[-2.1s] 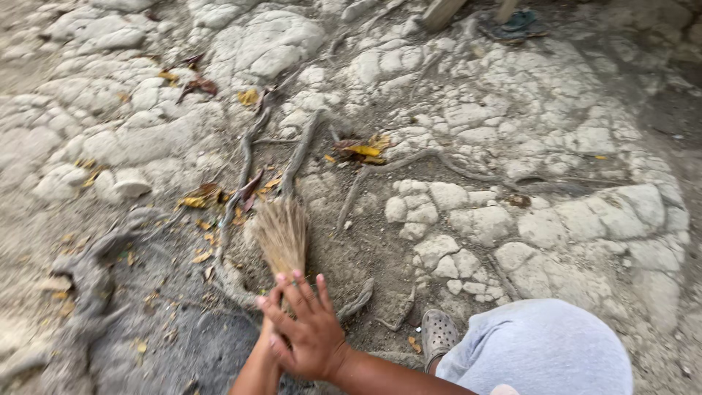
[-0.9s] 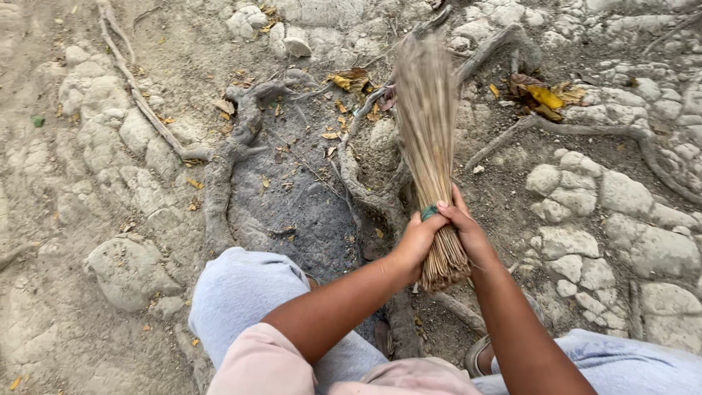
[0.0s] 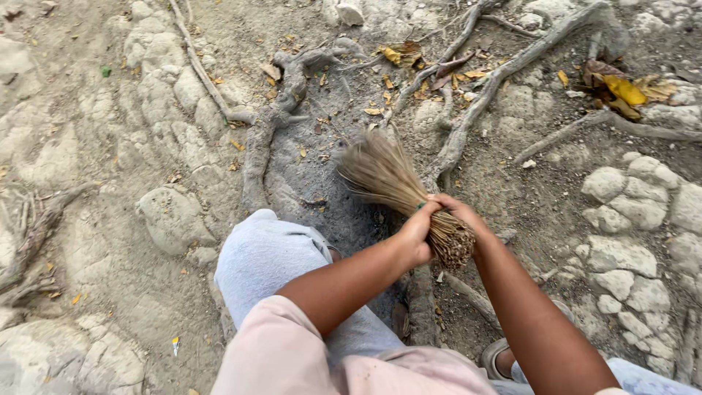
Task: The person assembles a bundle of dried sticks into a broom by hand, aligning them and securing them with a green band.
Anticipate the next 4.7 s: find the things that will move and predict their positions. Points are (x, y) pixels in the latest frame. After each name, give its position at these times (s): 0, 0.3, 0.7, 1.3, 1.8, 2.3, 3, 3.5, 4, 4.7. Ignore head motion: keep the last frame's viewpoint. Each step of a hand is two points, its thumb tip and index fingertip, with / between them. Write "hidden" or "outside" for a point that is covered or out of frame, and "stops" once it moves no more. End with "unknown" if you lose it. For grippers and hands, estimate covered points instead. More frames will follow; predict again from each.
bundle of dried sticks with green band: (408, 197) (424, 161) (384, 193) (407, 179) (438, 188) (462, 166) (483, 180) (485, 169) (468, 187) (548, 214)
left hand: (442, 203)/(456, 212) (437, 200)/(431, 195) (414, 200)/(421, 204) (421, 193)/(424, 197) (453, 204)/(461, 214) (466, 196)/(469, 197) (477, 214)/(482, 218) (479, 208)/(480, 207) (463, 214)/(473, 220) (500, 225)/(517, 170)
right hand: (437, 193)/(429, 196) (436, 191)/(444, 169) (408, 202)/(405, 201) (418, 205)/(418, 195) (447, 215)/(442, 210) (464, 211)/(477, 190) (464, 230)/(502, 181) (472, 220)/(487, 180) (464, 220)/(459, 196) (510, 233)/(533, 189)

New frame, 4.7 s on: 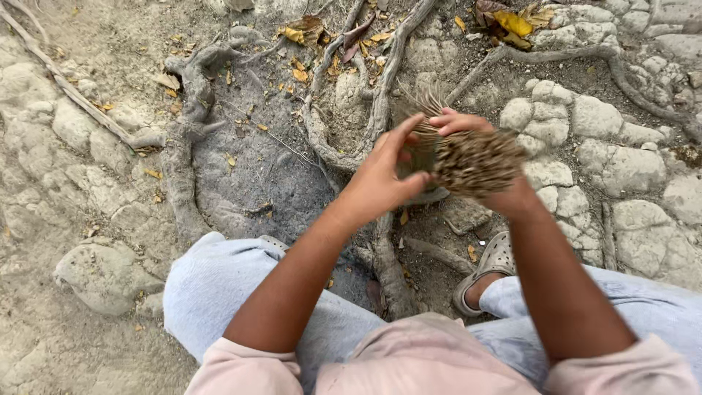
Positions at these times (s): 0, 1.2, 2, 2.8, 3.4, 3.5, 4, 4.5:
bundle of dried sticks with green band: (461, 156) (500, 180) (502, 136) (472, 193) (546, 173) (487, 137) (507, 129) (517, 123)
left hand: (424, 177)/(425, 118) (461, 203)/(461, 147) (453, 209)/(453, 161) (460, 201)/(462, 155) (467, 209)/(464, 151) (461, 205)/(456, 152) (463, 197)/(454, 150) (453, 181)/(451, 127)
right hand: (433, 184)/(440, 135) (456, 209)/(461, 158) (438, 182)/(445, 145) (452, 217)/(458, 170) (453, 203)/(470, 141) (443, 177)/(457, 132) (451, 178)/(460, 141) (445, 178)/(450, 141)

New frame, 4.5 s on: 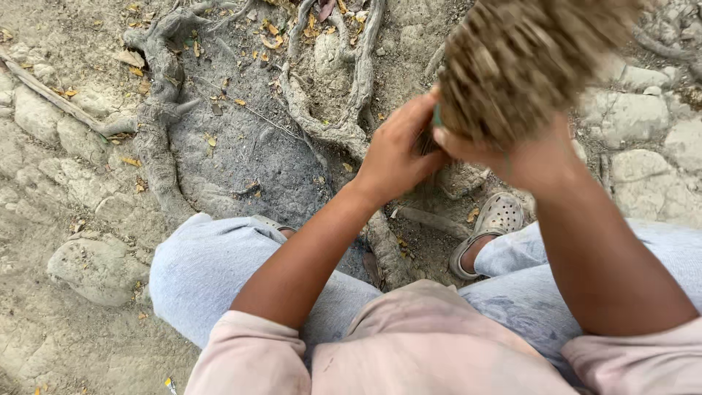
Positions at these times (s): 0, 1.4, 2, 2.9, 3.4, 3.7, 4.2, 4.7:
bundle of dried sticks with green band: (516, 77) (453, 121) (416, 141) (339, 53) (343, 70) (354, 90) (376, 106) (376, 111)
left hand: (447, 150)/(440, 89) (413, 129)/(414, 72) (386, 114)/(434, 140) (379, 90)/(405, 85) (371, 111)/(394, 92) (385, 113)/(376, 108) (392, 130)/(386, 118) (393, 135)/(389, 128)
right hand: (438, 148)/(440, 106) (419, 154)/(419, 103) (460, 172)/(402, 112) (373, 147)/(351, 100) (361, 159)/(354, 91) (430, 70)/(435, 38) (383, 120)/(381, 122) (386, 123)/(378, 129)

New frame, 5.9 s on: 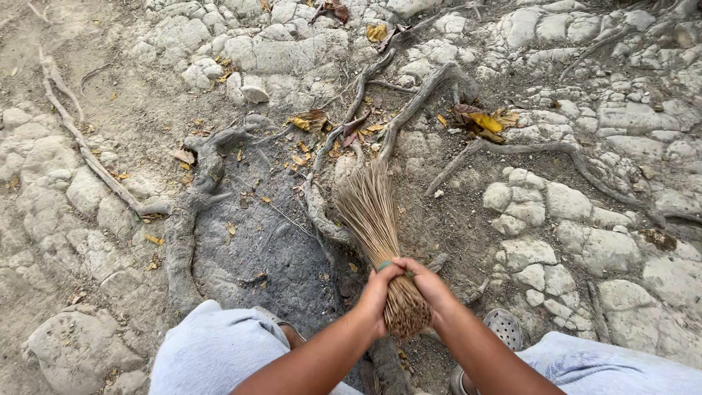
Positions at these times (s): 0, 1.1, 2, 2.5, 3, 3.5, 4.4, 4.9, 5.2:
bundle of dried sticks with green band: (382, 247) (384, 241) (380, 223) (395, 205) (408, 219) (403, 223) (386, 235) (388, 201) (373, 185)
left hand: (401, 266)/(393, 260) (399, 263)/(391, 259) (391, 248)/(393, 247) (407, 262)/(386, 235) (401, 240)/(392, 235) (405, 246)/(401, 248) (390, 244)/(391, 258) (392, 230)/(407, 237) (383, 181)/(393, 189)
right hand: (398, 256)/(385, 264) (398, 253)/(383, 264) (390, 244)/(378, 254) (397, 242)/(384, 250) (412, 238)/(400, 246) (404, 237)/(399, 245) (386, 248)/(377, 260) (391, 235)/(384, 242) (380, 196)/(378, 209)

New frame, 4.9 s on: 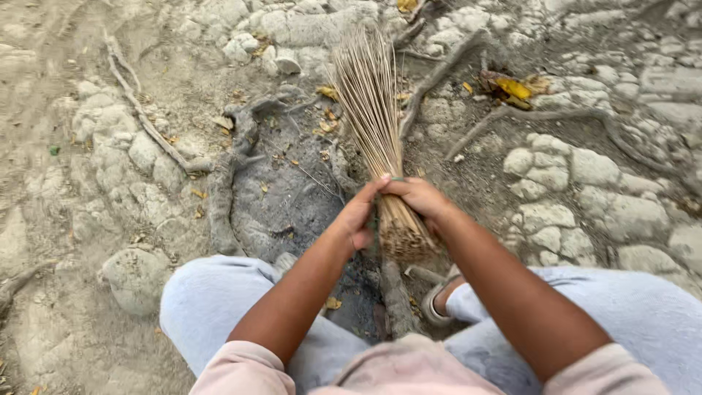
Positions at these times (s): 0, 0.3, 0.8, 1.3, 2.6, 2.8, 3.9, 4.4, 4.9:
bundle of dried sticks with green band: (382, 154) (373, 142) (333, 164) (331, 149) (348, 149) (356, 159) (360, 147) (364, 131) (334, 148)
left hand: (382, 178)/(401, 188) (379, 136)/(392, 146) (348, 170)/(350, 181) (334, 163)/(337, 170) (351, 153)/(354, 163) (367, 155)/(362, 165) (366, 140)/(365, 149) (361, 128)/(363, 133) (354, 153)/(327, 159)
right hand: (385, 186)/(381, 194) (380, 154)/(379, 166) (351, 187)/(348, 194) (337, 179)/(335, 181) (362, 172)/(357, 178) (370, 160)/(365, 170) (376, 139)/(371, 146) (379, 132)/(378, 127) (358, 151)/(347, 148)

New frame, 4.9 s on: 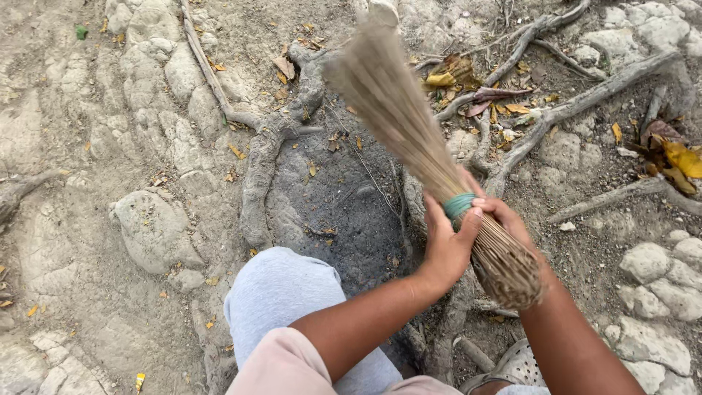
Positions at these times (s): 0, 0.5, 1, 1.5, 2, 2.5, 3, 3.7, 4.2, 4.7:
bundle of dried sticks with green band: (441, 181) (451, 159) (439, 167) (441, 153) (463, 184) (460, 191) (466, 201) (500, 184) (502, 174) (497, 172)
left hand: (474, 214)/(423, 190) (465, 209)/(429, 176) (466, 217)/(420, 189) (450, 213)/(417, 170) (459, 211)/(446, 186) (458, 212)/(444, 189) (461, 212)/(449, 185) (477, 214)/(472, 179) (488, 203)/(483, 172) (488, 197)/(476, 168)
right hand: (477, 204)/(456, 180) (471, 198)/(469, 164) (469, 208)/(455, 173) (454, 197)/(457, 164) (459, 201)/(476, 180) (461, 204)/(478, 187) (466, 204)/(480, 190) (488, 207)/(513, 189) (496, 192)/(516, 174) (491, 190)/(510, 172)

